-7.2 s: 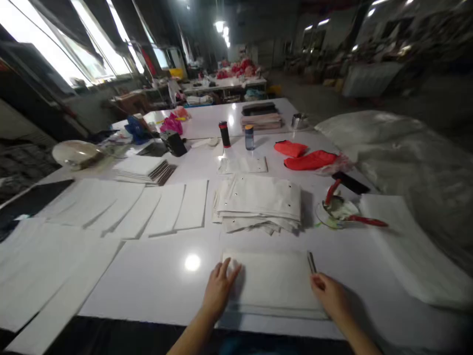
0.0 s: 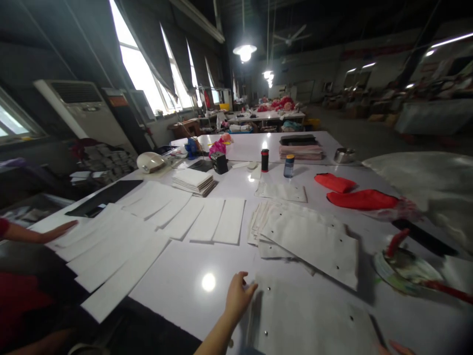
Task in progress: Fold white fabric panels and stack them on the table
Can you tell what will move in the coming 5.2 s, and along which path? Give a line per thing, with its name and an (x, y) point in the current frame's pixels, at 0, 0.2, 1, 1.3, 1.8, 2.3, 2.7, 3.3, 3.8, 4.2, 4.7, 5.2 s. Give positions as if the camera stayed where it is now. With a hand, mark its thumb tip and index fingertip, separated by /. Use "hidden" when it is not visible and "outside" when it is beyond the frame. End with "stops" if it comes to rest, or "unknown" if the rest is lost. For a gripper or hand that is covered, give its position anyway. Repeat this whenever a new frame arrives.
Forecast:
white foam sheet: (230, 220) (230, 220) (253, 235) (315, 314) (318, 330) (320, 323) (323, 321) (325, 321) (313, 292) stops
left hand: (250, 284)/(247, 275) (228, 260)/(230, 254) (209, 253)/(211, 251) (243, 283)/(242, 284) (257, 295)/(254, 290) (260, 294)/(255, 292) (260, 296)/(256, 292) (273, 309)/(280, 301) (289, 328)/(283, 291) (288, 326)/(281, 288) (266, 262)/(263, 254) (259, 228)/(260, 233)

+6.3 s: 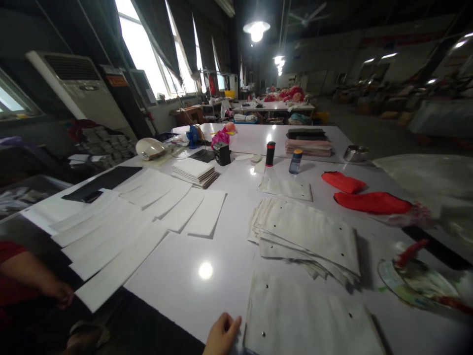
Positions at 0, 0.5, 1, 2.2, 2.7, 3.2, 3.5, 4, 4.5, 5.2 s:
white fabric panel with snaps: (307, 320) (284, 291) (284, 291) hidden hidden hidden hidden hidden hidden hidden
white foam sheet: (206, 213) (206, 213) (245, 238) (315, 329) (317, 332) (319, 332) (325, 334) (322, 319) stops
left hand: (238, 316)/(232, 329) (197, 233)/(202, 230) (193, 259)/(197, 251) (260, 295)/(254, 291) (259, 298)/(253, 291) (261, 299)/(255, 291) (267, 302)/(265, 285) (298, 335)/(298, 301) (297, 331)/(296, 297) (259, 315)/(256, 290)

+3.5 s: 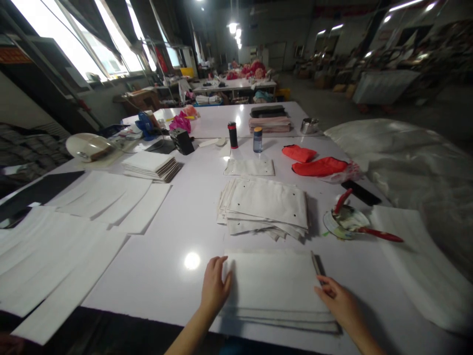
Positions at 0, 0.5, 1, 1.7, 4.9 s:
white foam sheet: (271, 282) (268, 272) (268, 272) (268, 272) hidden
white fabric panel with snaps: (268, 199) (268, 199) (268, 199) (267, 202) (261, 266)
left hand: (230, 273)/(229, 259) (258, 290)/(257, 263) (258, 287)/(255, 261) (223, 285)/(220, 266) unknown

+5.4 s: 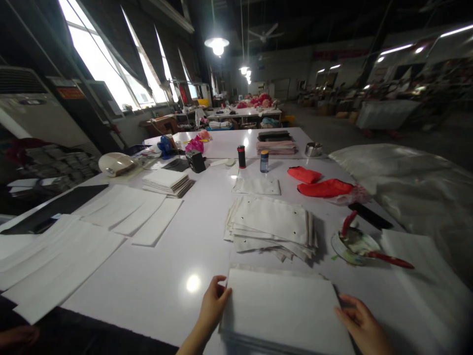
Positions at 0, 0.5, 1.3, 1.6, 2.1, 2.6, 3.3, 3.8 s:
white foam sheet: (281, 309) (279, 303) (279, 304) (279, 307) (285, 308) (276, 293) stops
left hand: (229, 288)/(226, 281) (230, 285)/(226, 280) (234, 286)/(229, 282) (232, 288)/(228, 283) (244, 294)/(247, 277) (269, 310)/(266, 281) (267, 308)/(260, 274) (235, 293)/(232, 276)
right hand: (337, 307)/(341, 299) (330, 307)/(331, 303) (330, 305)/(331, 302) (328, 305)/(331, 303) (327, 306)/(331, 305) (295, 306)/(297, 288) (300, 304)/(301, 283) (302, 231)/(307, 234)

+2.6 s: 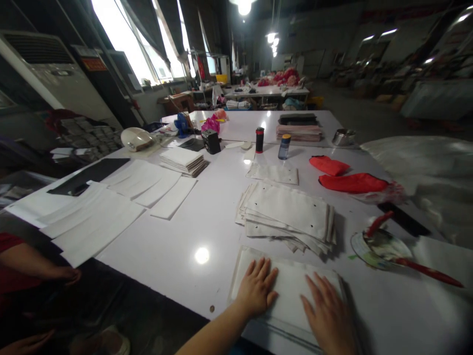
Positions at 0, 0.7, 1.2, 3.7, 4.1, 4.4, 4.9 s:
white fabric panel with snaps: (288, 208) (288, 208) (287, 207) (280, 253) (280, 253) hidden hidden
white foam sheet: (174, 196) (174, 196) (174, 196) (175, 208) (288, 296) (295, 296) (287, 292)
left hand: (277, 296)/(276, 269) (274, 293)/(270, 261) (244, 274)/(242, 258) (139, 225)/(143, 225) (183, 285)/(185, 287) (234, 266)/(231, 265) (238, 261)/(236, 257)
right hand: (304, 297)/(307, 280) (308, 296)/(312, 276) (320, 225)/(325, 228) unknown

